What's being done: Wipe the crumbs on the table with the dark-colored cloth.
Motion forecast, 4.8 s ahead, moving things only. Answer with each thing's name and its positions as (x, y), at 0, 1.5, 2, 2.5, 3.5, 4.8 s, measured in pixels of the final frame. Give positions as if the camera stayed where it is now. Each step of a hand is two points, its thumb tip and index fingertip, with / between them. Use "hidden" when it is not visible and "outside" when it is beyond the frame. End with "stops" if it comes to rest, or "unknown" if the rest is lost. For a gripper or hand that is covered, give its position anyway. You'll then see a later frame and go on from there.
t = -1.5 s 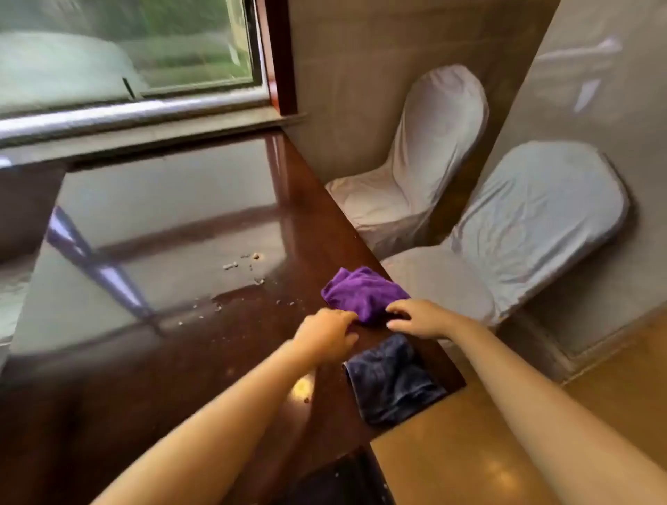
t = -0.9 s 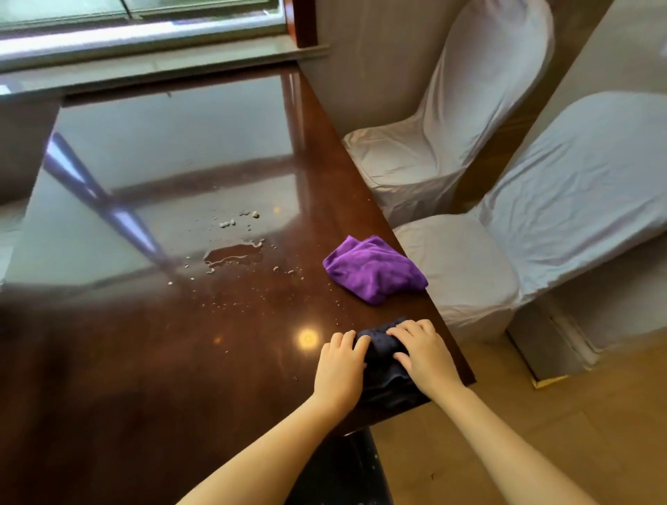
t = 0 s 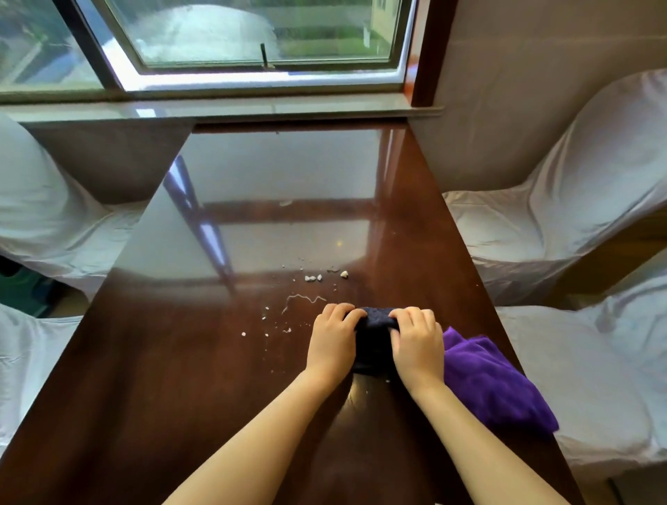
dark navy cloth: (375, 339) (315, 255) (280, 291) (294, 372) (329, 347) outside
white crumbs: (318, 279) (311, 279) (284, 320) (309, 411) (319, 461) (319, 461)
left hand: (349, 330)/(358, 311) (220, 345)/(209, 323) (216, 344)/(209, 322) (216, 374)/(207, 346) (225, 409)/(206, 377) (214, 436)/(210, 392)
right hand: (393, 334)/(393, 320) (325, 252)/(329, 235) (284, 291)/(274, 272) (301, 370)/(285, 347) (333, 339)/(318, 319) (393, 500)/(405, 450)

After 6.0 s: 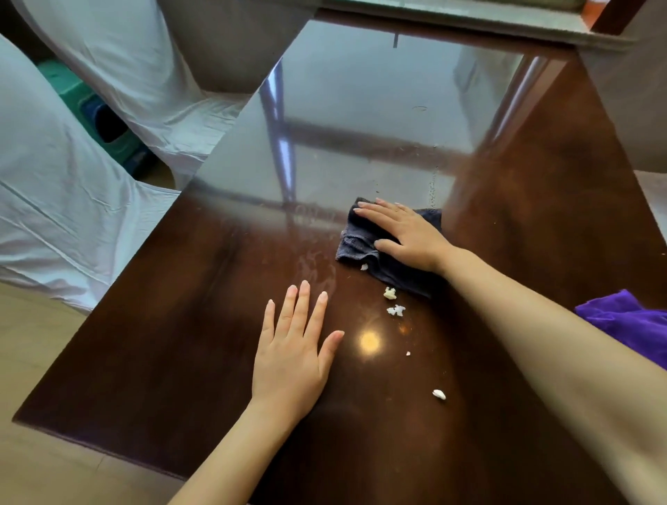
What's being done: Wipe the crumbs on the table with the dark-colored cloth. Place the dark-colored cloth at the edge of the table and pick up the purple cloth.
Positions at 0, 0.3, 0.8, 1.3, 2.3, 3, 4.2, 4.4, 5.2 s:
dark navy cloth: (391, 246) (377, 258) (431, 375) outside (382, 262) (379, 347) outside outside outside
white crumbs: (393, 303) (392, 306) (428, 428) outside (348, 504) stops
left hand: (337, 331)/(321, 285) (330, 340)/(307, 295) (328, 349)/(305, 305) (327, 370)/(309, 321) (283, 364)/(274, 313) (280, 358)/(272, 313) outside outside outside
right hand: (377, 242)/(355, 208) (369, 260)/(335, 232) (418, 384)/(380, 349) outside/(391, 461) (387, 257)/(382, 215) (362, 375)/(343, 338) outside outside outside

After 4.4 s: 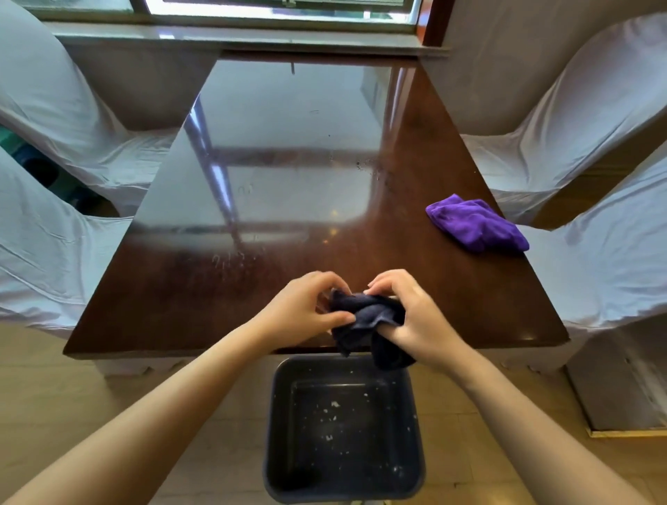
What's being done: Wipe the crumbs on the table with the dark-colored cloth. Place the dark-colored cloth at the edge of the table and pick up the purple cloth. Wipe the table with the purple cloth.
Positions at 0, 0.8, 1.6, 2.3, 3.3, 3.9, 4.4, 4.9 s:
dark navy cloth: (371, 324) (487, 297) (499, 299) stops
purple cloth: (476, 225) (476, 225) (450, 227) (396, 180) (316, 193) (351, 179) (328, 251) (391, 194)
left hand: (350, 315)/(351, 295) (471, 282)/(471, 272) (279, 239)/(268, 221) (262, 195)/(244, 181) (256, 193)/(244, 180) (258, 197)/(247, 183) (257, 198)/(247, 185) (258, 228)/(244, 211)
right hand: (376, 322)/(371, 295) (499, 299)/(495, 269) (440, 243)/(434, 222) (376, 174)/(385, 155) (312, 205)/(292, 191) (340, 184)/(331, 167) (321, 269)/(302, 250) (380, 198)/(376, 182)

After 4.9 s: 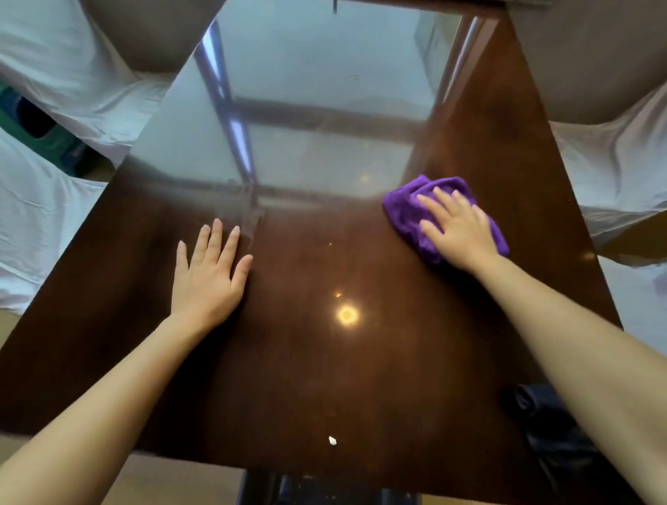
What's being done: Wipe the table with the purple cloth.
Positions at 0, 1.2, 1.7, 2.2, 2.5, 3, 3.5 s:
purple cloth: (441, 219) (279, 189) (319, 324) (334, 451) (367, 474) outside (569, 435)
left hand: (246, 258)/(232, 227) (221, 297)/(209, 261) (217, 294)/(207, 262) (235, 359)/(231, 316) (236, 364)/(231, 320) (267, 404)/(260, 345) (546, 431)/(569, 390)
right hand: (424, 225)/(423, 199) (252, 198)/(248, 178) (292, 342)/(282, 309) (301, 486)/(300, 434) (364, 501)/(347, 470) outside (557, 431)/(580, 399)

